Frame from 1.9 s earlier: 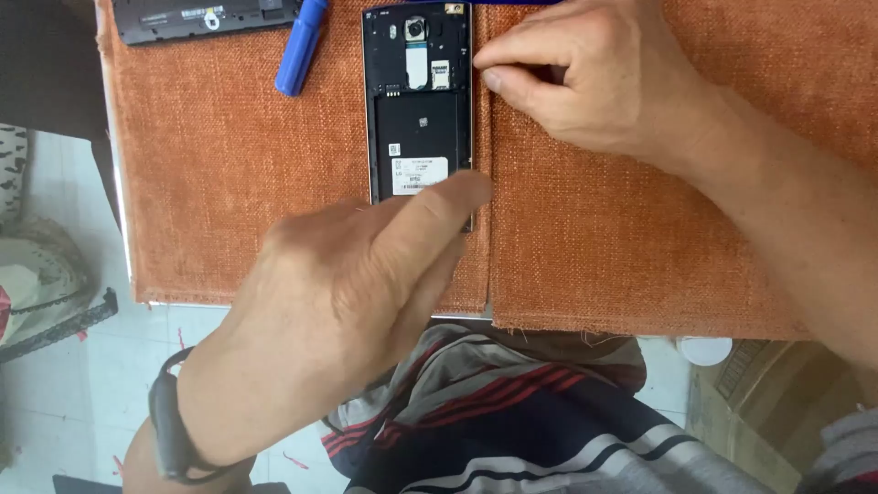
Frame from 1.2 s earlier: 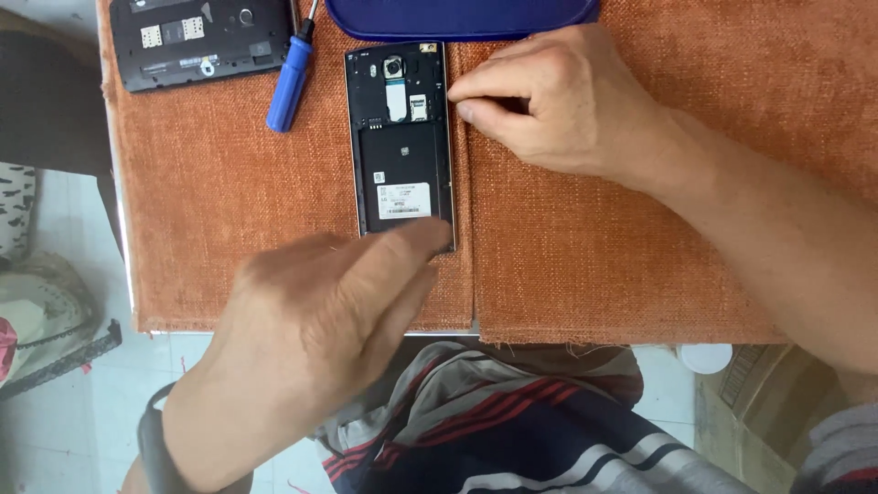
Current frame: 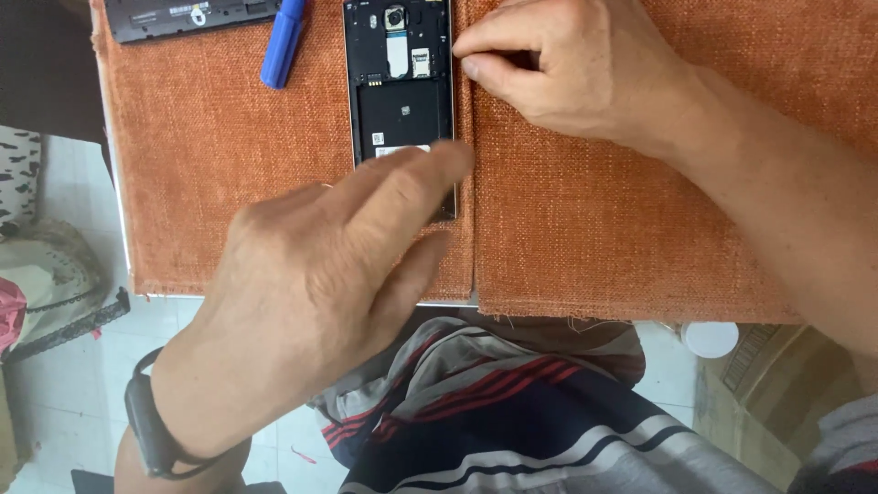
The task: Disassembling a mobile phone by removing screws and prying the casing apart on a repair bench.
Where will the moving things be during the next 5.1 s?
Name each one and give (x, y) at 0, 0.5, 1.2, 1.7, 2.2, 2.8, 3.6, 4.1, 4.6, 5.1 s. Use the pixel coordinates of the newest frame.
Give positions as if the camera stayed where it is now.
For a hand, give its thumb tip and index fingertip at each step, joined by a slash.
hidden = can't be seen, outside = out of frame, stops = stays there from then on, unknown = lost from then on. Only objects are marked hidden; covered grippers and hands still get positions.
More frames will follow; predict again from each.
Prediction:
black precision screwdriver: hidden hidden hidden hidden hidden (358, 194) (370, 194) (273, 196) (316, 185) (283, 214)
left hand: (439, 225)/(457, 160) (446, 221)/(451, 161) (446, 204)/(426, 147) (446, 203)/(425, 145) (443, 204)/(423, 146) (419, 167)/(387, 102) (435, 157)/(407, 95) (346, 161)/(277, 99) (383, 149)/(339, 87) (253, 196)/(223, 176)
right hand: (470, 53)/(462, 63) (455, 69)/(451, 67) (450, 125)/(448, 107) (453, 128)/(448, 107) (453, 127)/(451, 109) (451, 189)/(430, 152) (443, 169)/(452, 165) (449, 149)/(451, 147) (445, 170)/(441, 146) (479, 10)/(479, 17)

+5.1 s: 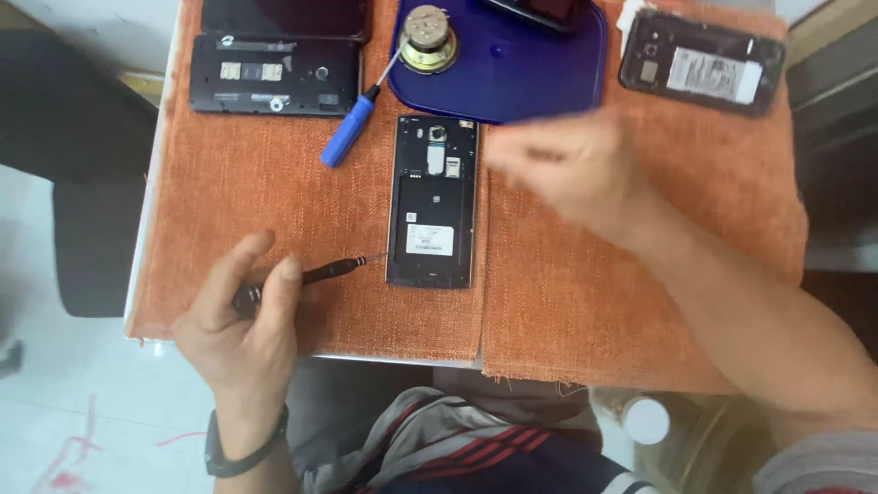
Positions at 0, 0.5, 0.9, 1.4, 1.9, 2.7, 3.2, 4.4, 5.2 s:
black smartphone with exposed back: (434, 200) (434, 200) (434, 200) (434, 200) (434, 200) (434, 200) (446, 201) (313, 210) (302, 216)
black precision screwdriver: (310, 276) (319, 281) (322, 282) (321, 284) (288, 284) (726, 339) (697, 287) (736, 294) (726, 314)
left hand: (288, 258)/(263, 238) (309, 272)/(282, 246) (311, 274)/(286, 248) (306, 274)/(284, 253) (263, 248)/(256, 230) (489, 231)/(393, 176) (447, 230)/(382, 138) (285, 256)/(290, 194) (278, 266)/(276, 191)
right hand: (499, 148)/(497, 152) (442, 23)/(436, 15) (448, 20)/(439, 11) (470, 97)/(464, 93) (520, 468)/(516, 445) (684, 351)/(657, 305) (674, 308)/(638, 280) (729, 296)/(713, 269) (731, 292)/(714, 270)

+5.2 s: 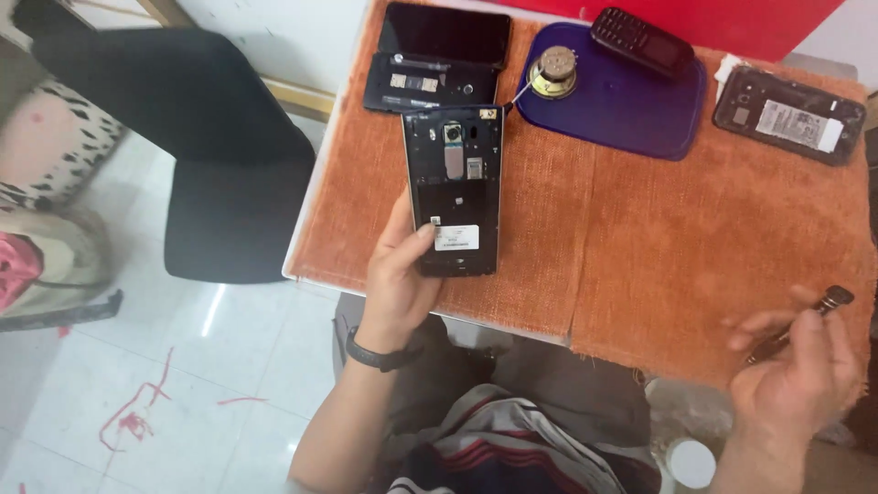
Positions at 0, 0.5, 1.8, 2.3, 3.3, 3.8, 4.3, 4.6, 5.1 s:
black smartphone with exposed back: (456, 192) (450, 197) (435, 192) (339, 237) (409, 200) stops
black precision screwdriver: (796, 329) (792, 325) (778, 327) (757, 336) (804, 325) (697, 447) (859, 319) (766, 283) (608, 274)
black keypad phone: (642, 43) (642, 43) hidden hidden (658, 49) (639, 61) (531, 223) (523, 217) (516, 230)
left hand: (432, 227)/(430, 173) (420, 230)/(420, 177) (402, 223)/(406, 174) (303, 247)/(293, 213) (633, 70)/(687, 34) (640, 50)/(685, 30) (541, 178)/(584, 212) (538, 191)/(544, 176) (528, 213)/(519, 174)
right hand: (802, 309)/(787, 290) (802, 311)/(784, 292) (785, 307)/(770, 290) (769, 302)/(740, 288) (816, 294)/(812, 272) outside (816, 289)/(833, 274) (723, 263)/(726, 260) (552, 289)/(555, 247)

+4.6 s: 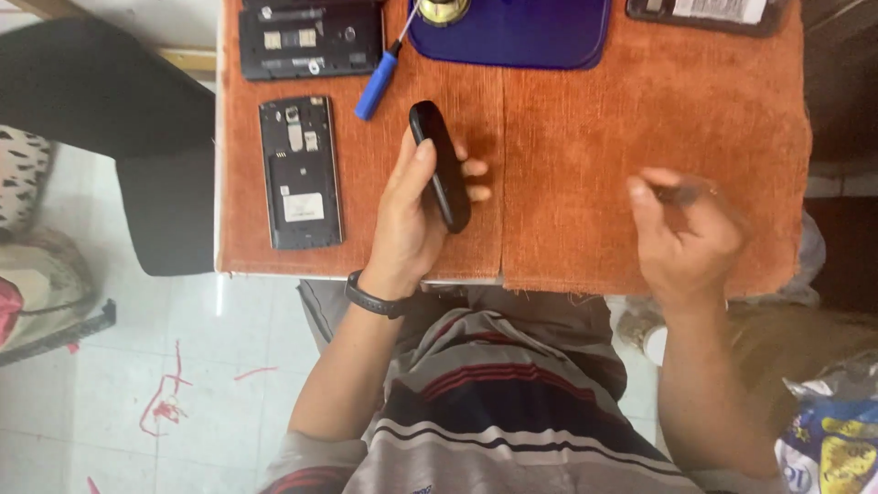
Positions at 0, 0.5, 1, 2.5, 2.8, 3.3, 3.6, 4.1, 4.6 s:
black precision screwdriver: (679, 195) (525, 214) (510, 218) (506, 231) (501, 241) (511, 225) (509, 215) (544, 172) (518, 181)
black keypad phone: (442, 166) (431, 184) (439, 191) (458, 190) (460, 193) (450, 195) (456, 192) (472, 203) (472, 201)
left hand: (431, 145)/(443, 123) (427, 171)/(424, 123) (440, 177)/(431, 125) (475, 191)/(444, 133) (482, 193)/(445, 133) (457, 185)/(440, 131) (464, 191)/(448, 134) (507, 256)/(467, 142) (497, 253)/(466, 145)
right hand: (638, 181)/(642, 177) (473, 240)/(473, 194) (455, 256)/(453, 203) (472, 256)/(487, 262) (479, 263)/(496, 267) (463, 247)/(461, 195) (462, 248)/(464, 196) (488, 205)/(489, 148) (488, 226)/(475, 132)

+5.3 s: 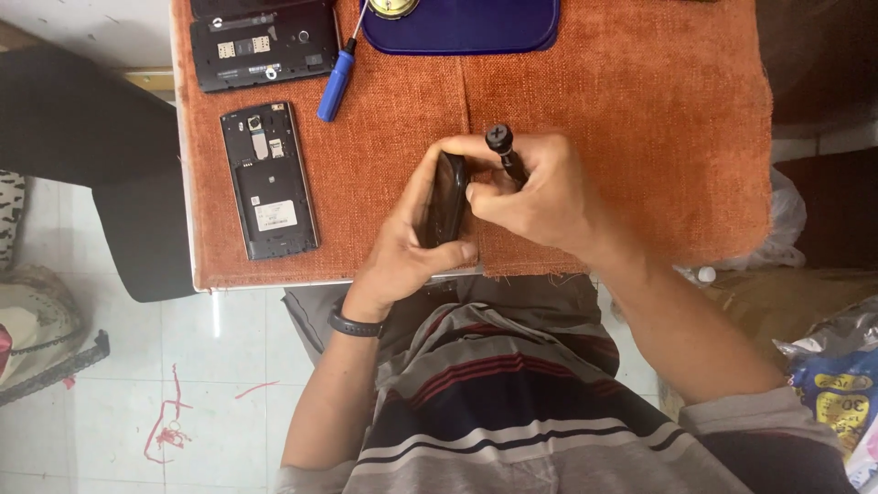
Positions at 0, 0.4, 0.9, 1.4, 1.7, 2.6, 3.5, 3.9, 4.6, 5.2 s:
black precision screwdriver: (509, 158) (524, 132) (529, 118) (527, 122) (528, 105) (538, 96) (733, 64) (668, 121) (478, 217) (451, 206)
black keypad phone: (446, 200) (459, 190) (475, 151) (429, 137) (448, 122) (474, 136) (423, 167) (415, 181) stops
black keypad phone back cover: hidden hidden hidden hidden hidden (509, 114) (603, 39) stops
black Energizer battery: hidden hidden hidden hidden hidden hidden (428, 189) (427, 209) (437, 205) (428, 197)
left hand: (475, 251)/(440, 143) (482, 243)/(453, 132) (501, 195)/(474, 118) (437, 109)/(444, 114) (460, 141)/(424, 70) (513, 172)/(449, 78) (419, 165)/(428, 126) (370, 156)/(434, 140) (381, 165)/(429, 141) (377, 162)/(428, 158)
right hand: (479, 190)/(446, 141) (496, 165)/(469, 136) (488, 137)/(482, 108) (473, 150)/(478, 104) (482, 125)/(483, 99) (485, 121)/(488, 96) (692, 57)/(711, 33) (701, 73)/(664, 76) (441, 219)/(436, 198) (412, 201)/(413, 189)

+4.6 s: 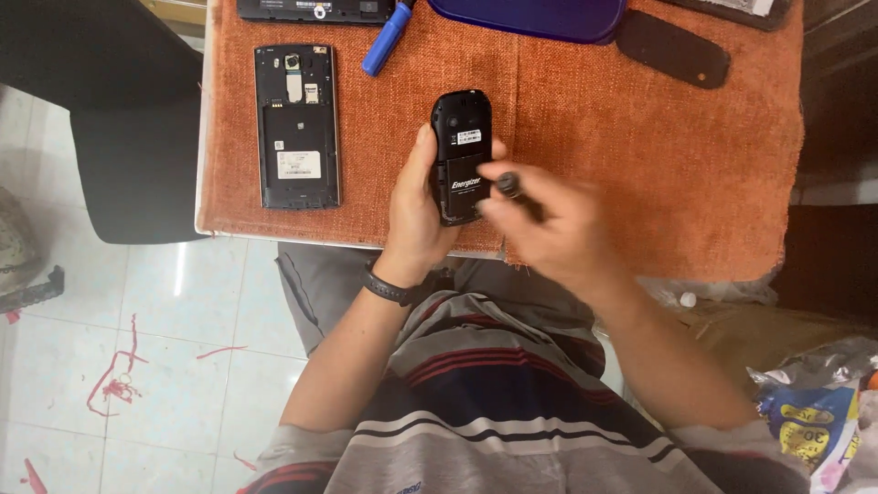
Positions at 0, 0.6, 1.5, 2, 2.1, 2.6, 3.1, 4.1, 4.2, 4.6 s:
black precision screwdriver: (524, 200) (497, 185) (501, 180) (527, 183) (577, 157) (773, 71) (624, 112) (563, 117) (562, 117) (554, 117)
black keypad phone: (462, 156) (460, 152) (467, 139) (466, 147) (474, 146) (471, 121) (450, 172) (460, 170) stops
black Energizer battery: (466, 187) (462, 176) hidden hidden hidden (691, 51) stops
left hand: (425, 133)/(477, 117) (426, 128)/(476, 134) (440, 124)/(475, 129) (440, 125)/(484, 122) (450, 124)/(492, 117) (459, 113)/(459, 108) (421, 201)/(385, 175) (460, 196)/(449, 140) stops
right hand: (485, 197)/(484, 174) (457, 173)/(463, 161) (462, 185)/(478, 121) (494, 196)/(508, 187) (536, 159)/(553, 168) (745, 55)/(723, 88) (611, 99)/(635, 54) (559, 99)/(574, 88) (550, 106)/(574, 87) (527, 106)/(555, 92)

